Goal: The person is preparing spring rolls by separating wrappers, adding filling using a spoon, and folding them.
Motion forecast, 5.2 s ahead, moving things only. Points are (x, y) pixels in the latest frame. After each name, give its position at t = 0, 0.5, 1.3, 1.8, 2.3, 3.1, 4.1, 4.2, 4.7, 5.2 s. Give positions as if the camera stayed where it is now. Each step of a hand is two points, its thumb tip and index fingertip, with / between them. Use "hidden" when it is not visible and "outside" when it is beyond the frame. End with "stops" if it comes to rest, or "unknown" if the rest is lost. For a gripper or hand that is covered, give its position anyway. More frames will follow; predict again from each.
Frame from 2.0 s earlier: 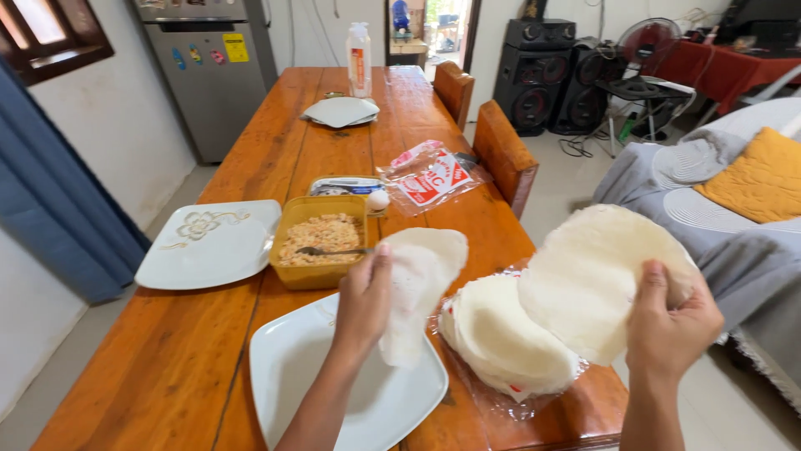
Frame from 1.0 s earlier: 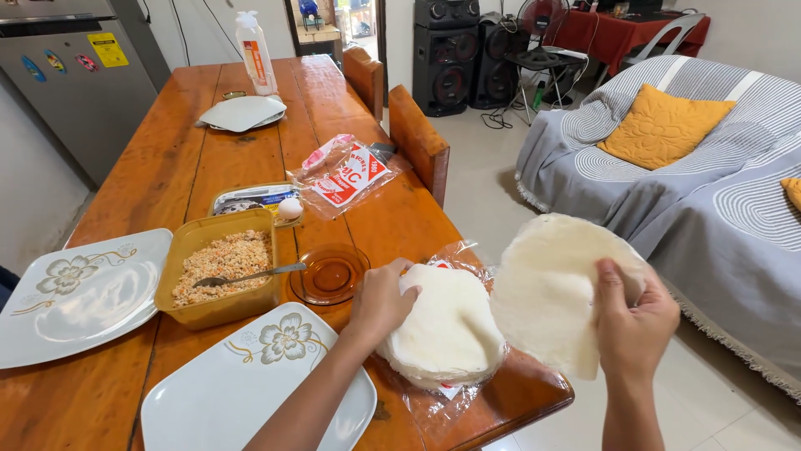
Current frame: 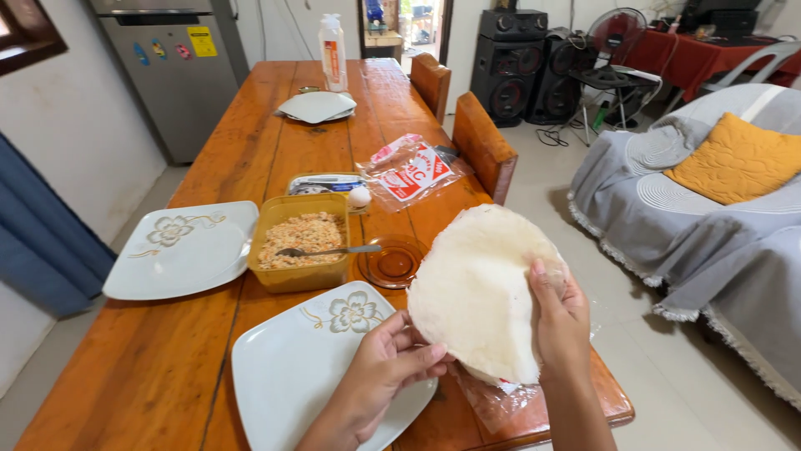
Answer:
round cream spring roll wrapper: (483, 292) (374, 342) (310, 352) (301, 353) (326, 376) (328, 378) (330, 366) (331, 366) (323, 374) (330, 376)
left hand: (439, 345)/(439, 319) (329, 365)/(327, 350) (319, 361)/(331, 348) (324, 363)/(335, 356) (341, 370)/(342, 368) (336, 369)/(342, 369) (338, 366)/(339, 374) (337, 366)/(337, 375) (336, 361)/(331, 356) (342, 367)/(333, 345)
right hand: (540, 266)/(528, 253) (405, 329)/(406, 304) (353, 370)/(350, 356) (346, 371)/(344, 354) (346, 359)/(347, 352) (342, 352)/(348, 348) (352, 339)/(360, 342) (354, 335)/(363, 336) (353, 353)/(344, 353) (357, 354)/(345, 343)

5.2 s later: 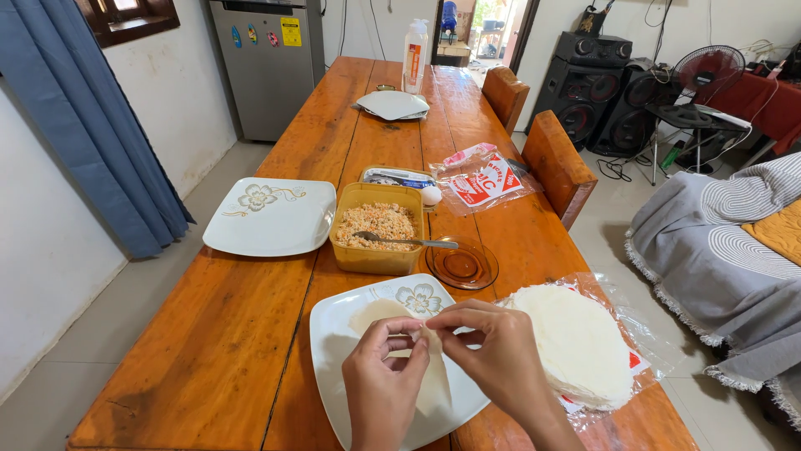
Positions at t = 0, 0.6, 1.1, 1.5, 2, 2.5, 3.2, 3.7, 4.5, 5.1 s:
round cream spring roll wrapper: (413, 348) (417, 352) (413, 339) (412, 330) (426, 346) (422, 333) (431, 334) (432, 353) (439, 340) (429, 368)
left hand: (424, 342)/(417, 322) (416, 340)/(411, 323) (415, 333)/(424, 321) (431, 342)/(424, 317) (412, 350)/(411, 314) (429, 341)/(422, 313) (402, 347)/(393, 311) (416, 342)/(422, 308) (390, 345)/(391, 308) (428, 344)/(381, 293)
right hand: (442, 332)/(432, 321) (455, 324)/(442, 313) (456, 329)/(436, 314) (440, 332)/(429, 304) (462, 325)/(448, 303) (437, 336)/(428, 297) (459, 326)/(463, 294) (455, 333)/(436, 316) (470, 321)/(458, 299) (433, 333)/(435, 281)

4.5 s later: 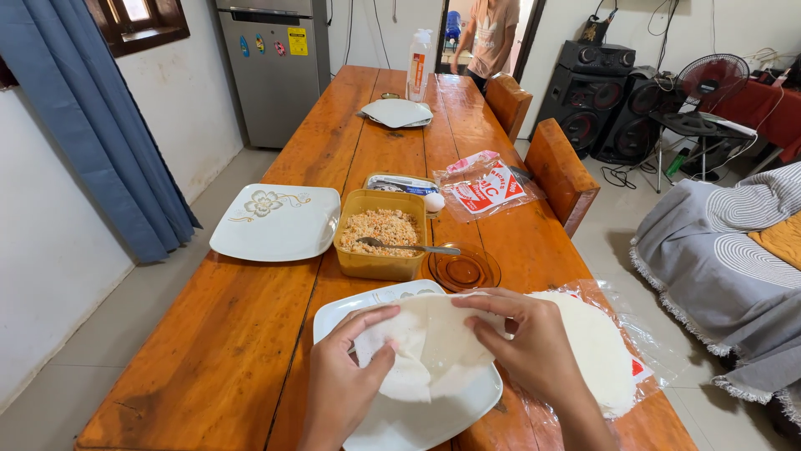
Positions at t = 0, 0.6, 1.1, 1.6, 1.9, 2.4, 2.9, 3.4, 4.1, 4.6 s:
round cream spring roll wrapper: (441, 343) (431, 371) (443, 362) (435, 342) (447, 363) (442, 358) (457, 357) (465, 336) (480, 317) (500, 302)
translucent white spring roll wrapper: (393, 351) (397, 344) (400, 371) (393, 349) (399, 370) (409, 365) (401, 372) (395, 351) (372, 339) (366, 343)
left hand: (392, 348)/(393, 311) (429, 346)/(384, 296) (406, 327)/(390, 324) (406, 323)/(406, 317) (405, 327)/(396, 330) (425, 331)/(408, 323) (404, 314)/(394, 319) (369, 304)/(364, 310) (320, 301)/(326, 307) (300, 300)/(307, 303)
right hand: (471, 324)/(459, 303) (435, 336)/(436, 284) (451, 318)/(454, 298) (444, 324)/(448, 307) (443, 320)/(447, 315) (441, 327)/(441, 315) (449, 319)/(452, 314) (472, 298)/(474, 302) (511, 282)/(512, 285) (536, 274)/(537, 280)

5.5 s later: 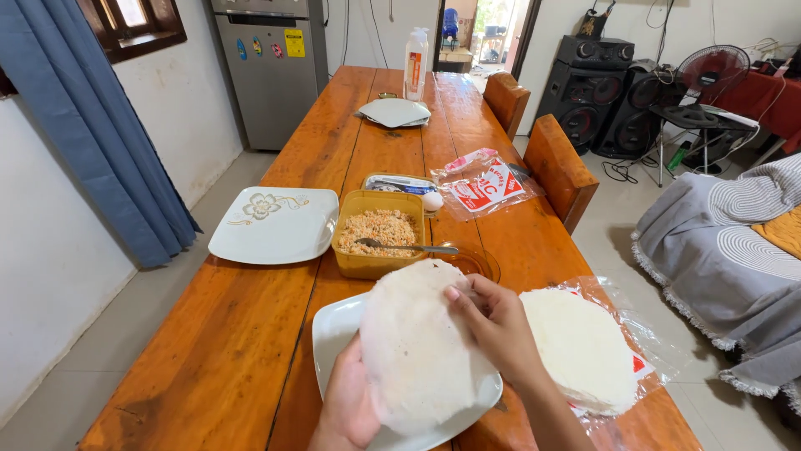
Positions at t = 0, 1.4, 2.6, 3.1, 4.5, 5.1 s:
round cream spring roll wrapper: (425, 343) (539, 315) (572, 332) (574, 331) hidden hidden
stack of spring roll wrappers: (574, 348) (574, 348) (574, 348) (577, 336) (595, 298) (597, 281)
left hand: (373, 324)/(415, 313) (511, 303)/(510, 268) (555, 318)/(540, 282) (553, 319)/(541, 276) (575, 277)/(594, 254) (576, 265)/(598, 249)
right hand: (451, 294)/(446, 303) (553, 341)/(573, 270) (607, 331)/(631, 299) (611, 324)/(622, 297) (639, 294)/(623, 264) (627, 295)/(626, 262)

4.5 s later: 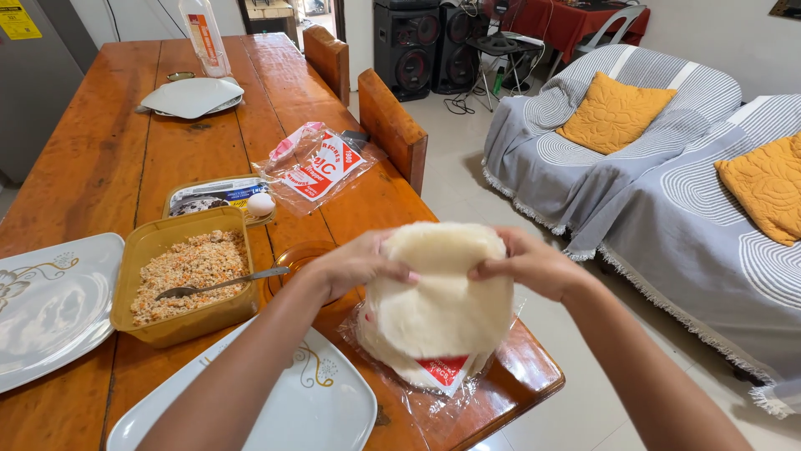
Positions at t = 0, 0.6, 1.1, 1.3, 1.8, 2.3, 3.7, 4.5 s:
stack of spring roll wrappers: (441, 291) (442, 266) (432, 318) (436, 333) stops
thin white spring roll wrapper: hidden hidden (434, 307) (434, 307) (430, 316) (426, 308) (278, 373) (233, 440)
left hand: (413, 282)/(429, 245) (414, 264)/(430, 239) (386, 348)/(414, 331) (385, 368)/(417, 339) (401, 366)/(415, 348) (428, 358)/(426, 324) (199, 351)/(255, 335) (118, 431)/(145, 369)
right hand: (474, 279)/(457, 246) (468, 275)/(458, 243) (473, 365)/(445, 336) (467, 386)/(443, 345) (456, 374)/(446, 354) (454, 329)/(448, 322) (346, 310)/(339, 286) (244, 408)/(197, 366)

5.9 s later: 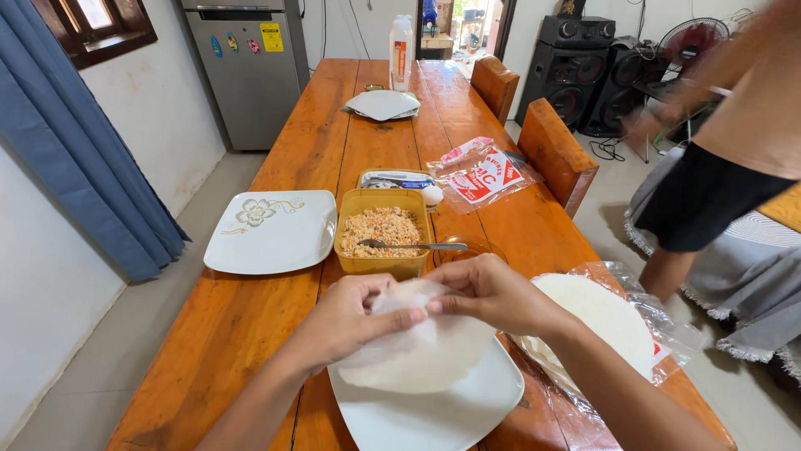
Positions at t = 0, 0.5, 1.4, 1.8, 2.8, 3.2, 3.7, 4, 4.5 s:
thin white spring roll wrapper: (416, 338) (399, 306) (416, 358) (411, 350) stops
metal spoon: (412, 246) (412, 246) (412, 246) (394, 235) (394, 224) (402, 225) (415, 221) stops
left hand: (418, 318)/(407, 318) (383, 331)/(407, 311) (387, 388)/(405, 373) (380, 378)/(397, 365) (387, 372)/(390, 365) (391, 373)/(391, 370) (393, 387)/(392, 382) (392, 382)/(393, 392) (396, 399)/(393, 402)
right hand: (431, 309)/(414, 299) (447, 311)/(427, 298) (436, 268)/(427, 239) (427, 240)/(413, 232) (422, 222)/(411, 221) (428, 220)/(424, 220) (438, 218)/(433, 216) (439, 219)/(433, 217) (445, 218)/(437, 214)

